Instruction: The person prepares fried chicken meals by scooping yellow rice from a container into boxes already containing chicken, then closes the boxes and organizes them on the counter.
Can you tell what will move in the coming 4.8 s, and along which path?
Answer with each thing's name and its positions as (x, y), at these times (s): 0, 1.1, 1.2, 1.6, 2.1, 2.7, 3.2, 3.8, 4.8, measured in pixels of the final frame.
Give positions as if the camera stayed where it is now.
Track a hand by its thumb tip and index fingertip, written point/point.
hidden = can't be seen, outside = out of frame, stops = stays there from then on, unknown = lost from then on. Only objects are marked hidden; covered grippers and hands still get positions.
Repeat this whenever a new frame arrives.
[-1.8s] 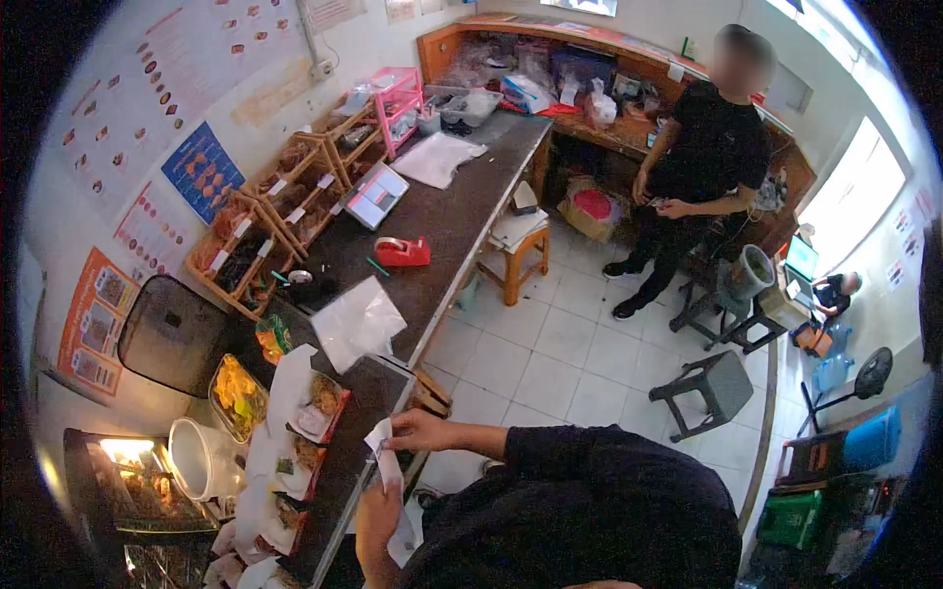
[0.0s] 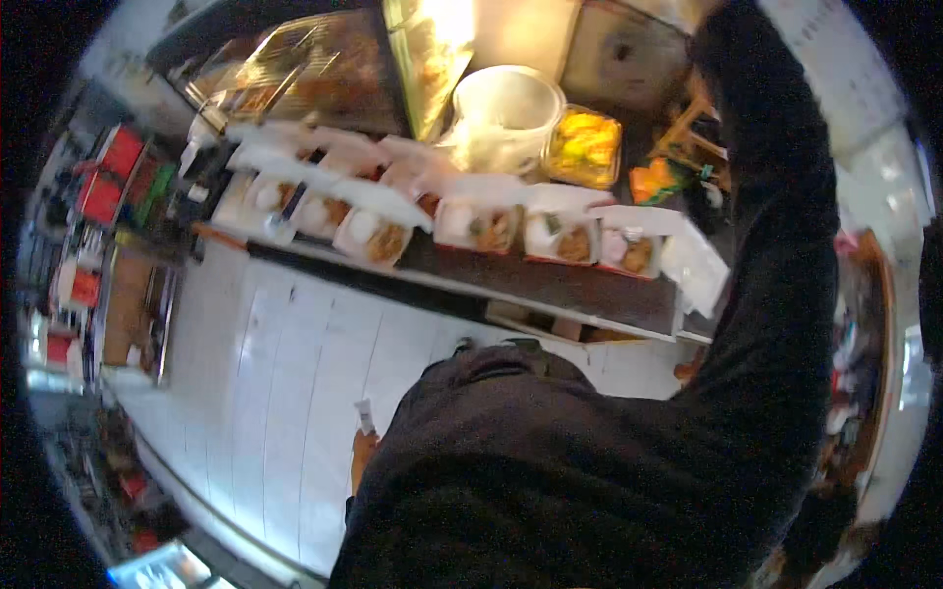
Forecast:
white paper order receipt: (365, 418) (564, 283) (558, 271) (597, 221) (676, 183) (661, 188) (665, 281) stops
left hand: (379, 442)/(375, 444) (559, 279)/(556, 290) (564, 271)/(565, 284) (610, 185)/(613, 196) (656, 128)/(693, 155) (645, 133)/(684, 162) (546, 146)/(540, 129) (431, 372)/(427, 362) (498, 410)/(486, 408)
right hand: (296, 3)/outside (610, 284)/(604, 286) (652, 292)/(659, 287) (688, 302)/(687, 285) (692, 293)/(697, 281) (679, 223)/(688, 209) (675, 283)/(678, 276) (722, 196)/(729, 196) (726, 187)/(732, 186)

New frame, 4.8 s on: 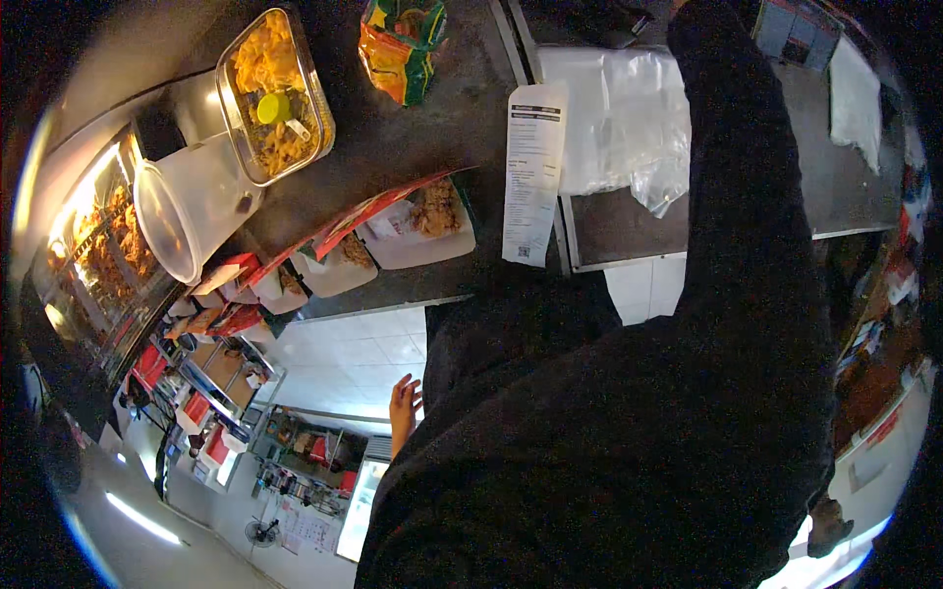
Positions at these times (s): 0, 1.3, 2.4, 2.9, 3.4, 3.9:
left hand: (409, 384)/(408, 373) (319, 321)/(333, 304) (349, 324)/(354, 331) (334, 314)/(345, 306) (340, 302)/(353, 295) (364, 276)/(375, 272)
right hand: outside (452, 317)/(457, 291) (593, 239)/(621, 213) (593, 247)/(620, 215) (586, 225)/(610, 200) (592, 223)/(615, 196)

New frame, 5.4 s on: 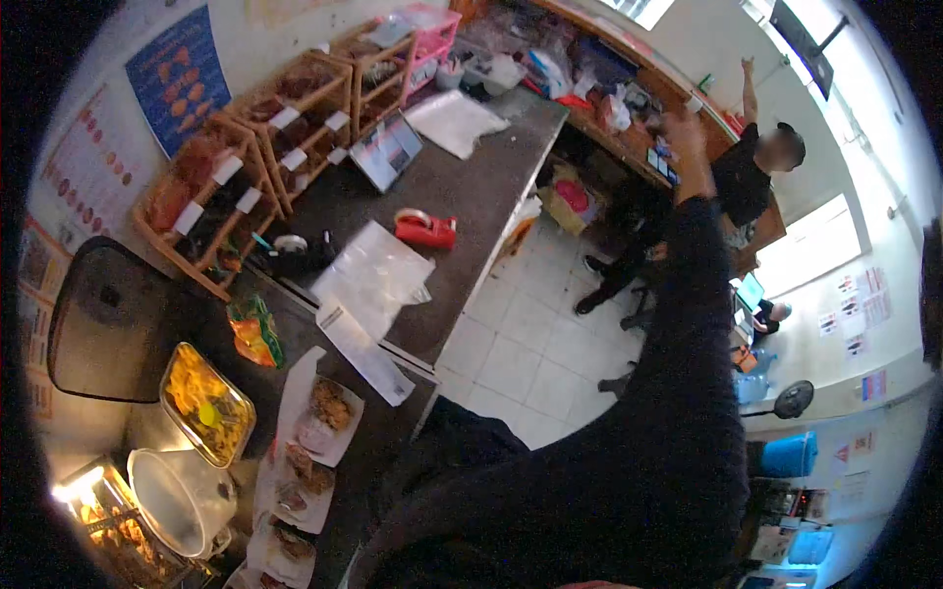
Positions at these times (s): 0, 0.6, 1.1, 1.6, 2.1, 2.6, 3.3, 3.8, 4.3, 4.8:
left hand: (341, 512)/(359, 513) (354, 530)/(370, 525) (337, 560)/(349, 551) outside (282, 476)/(274, 465) (276, 467)/(270, 456) (278, 473)/(274, 464) (307, 491)/(305, 484) (381, 561)/(377, 561) (374, 562)/(369, 566)
right hand: (659, 145)/(666, 134) (741, 97)/(736, 95) (380, 476)/(356, 478) (421, 423)/(422, 421) (541, 387)/(544, 387) (474, 328)/(480, 325) (508, 390)/(508, 387) (477, 413)/(482, 416) (495, 350)/(489, 360) (502, 305)/(486, 322)

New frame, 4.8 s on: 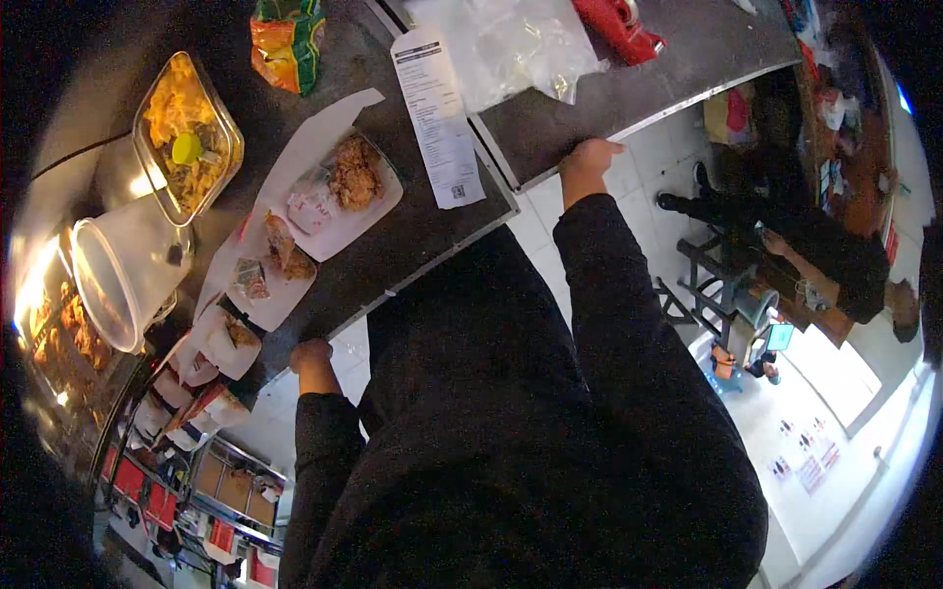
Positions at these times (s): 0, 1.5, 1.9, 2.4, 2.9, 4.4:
left hand: (322, 352)/(315, 351) (320, 372)/(314, 361) (317, 371)/(313, 358) (306, 367)/(312, 361) (426, 398)/(425, 392) (146, 330)/(130, 325)
right hand: (623, 147)/(589, 147) (589, 165)/(614, 151) (592, 168)/(604, 160) (617, 99)/(623, 91) outside (483, 201)/(482, 193)

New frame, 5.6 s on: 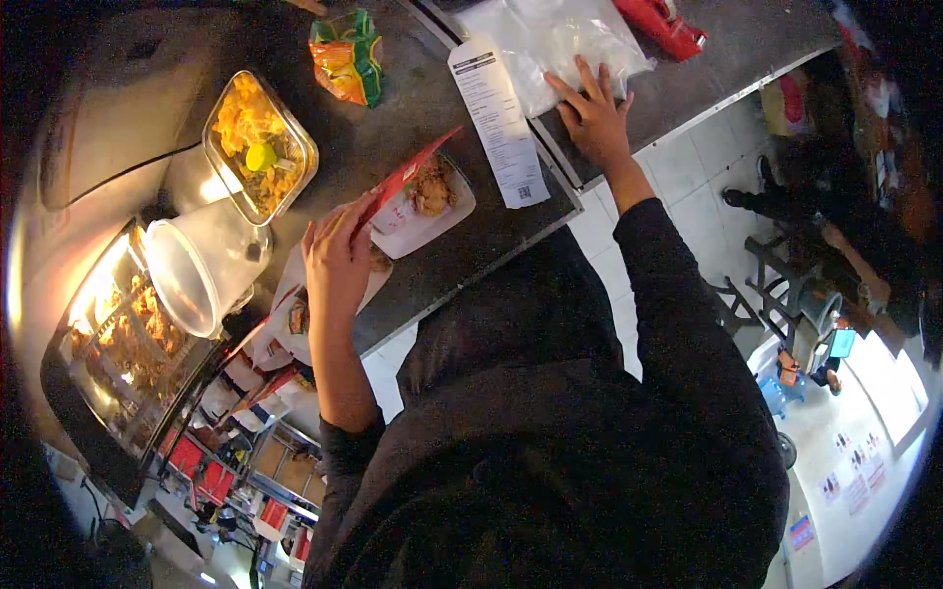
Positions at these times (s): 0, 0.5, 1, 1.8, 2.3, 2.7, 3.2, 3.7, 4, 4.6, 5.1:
lime green scoop: (261, 156) (261, 156) (268, 144) (275, 114) (269, 191) (261, 161) (400, 196) (341, 152) (242, 127) (280, 112) (255, 170)
red and white fried chicken box: (420, 202) (415, 208) (381, 235) (381, 235) (381, 235) (381, 235) (392, 217) (376, 235) stops
left hand: (367, 228)/(371, 192) (395, 260)/(363, 224) (274, 228)/(295, 208) (279, 192)/(305, 180) (278, 197)/(293, 178) (274, 211)/(298, 192) (353, 213)/(357, 185) (319, 199)/(338, 178) (280, 194)/(301, 181) (288, 195)/(301, 184) (290, 202)/(291, 194)
right hand: (565, 107)/(552, 79) (303, 127)/(309, 113) (300, 139)/(302, 127) (293, 149)/(294, 147) (301, 180)/(302, 176) (286, 136)/(295, 138) (456, 203)/(461, 195) (412, 178)/(416, 163) (284, 130)/(281, 120) (305, 142)/(307, 138) (287, 170)/(289, 159)

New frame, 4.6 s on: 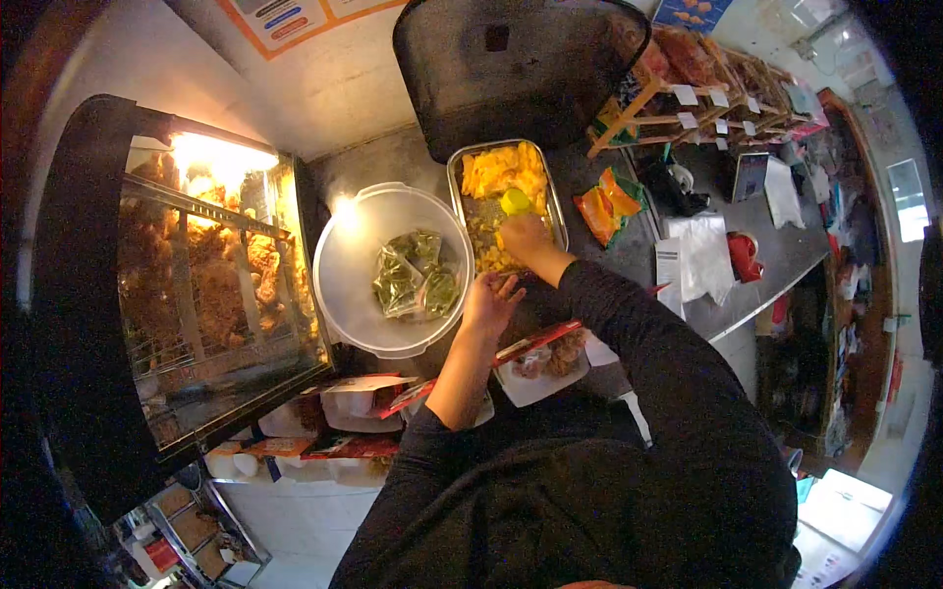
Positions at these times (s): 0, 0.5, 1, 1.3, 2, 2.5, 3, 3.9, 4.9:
lime green scoop: (514, 202) (481, 231) (475, 259) (490, 234) (470, 252) (487, 237) (560, 281) (530, 282) (535, 223)
left hand: (485, 273)/(491, 271) (491, 281)/(490, 274) (488, 288)/(489, 264) (489, 281)/(495, 280) (476, 276)/(476, 277) (475, 278)/(480, 276) (515, 341)/(509, 303) (459, 390)/(454, 366) (656, 385)/(666, 360)
right hand: (506, 238)/(507, 236) (501, 252)/(503, 245) (491, 279)/(499, 276) (517, 242)/(515, 242) (490, 270)/(490, 265) (515, 235)/(512, 243) (613, 293)/(598, 295) (583, 318)/(574, 304) (695, 297)/(686, 279)

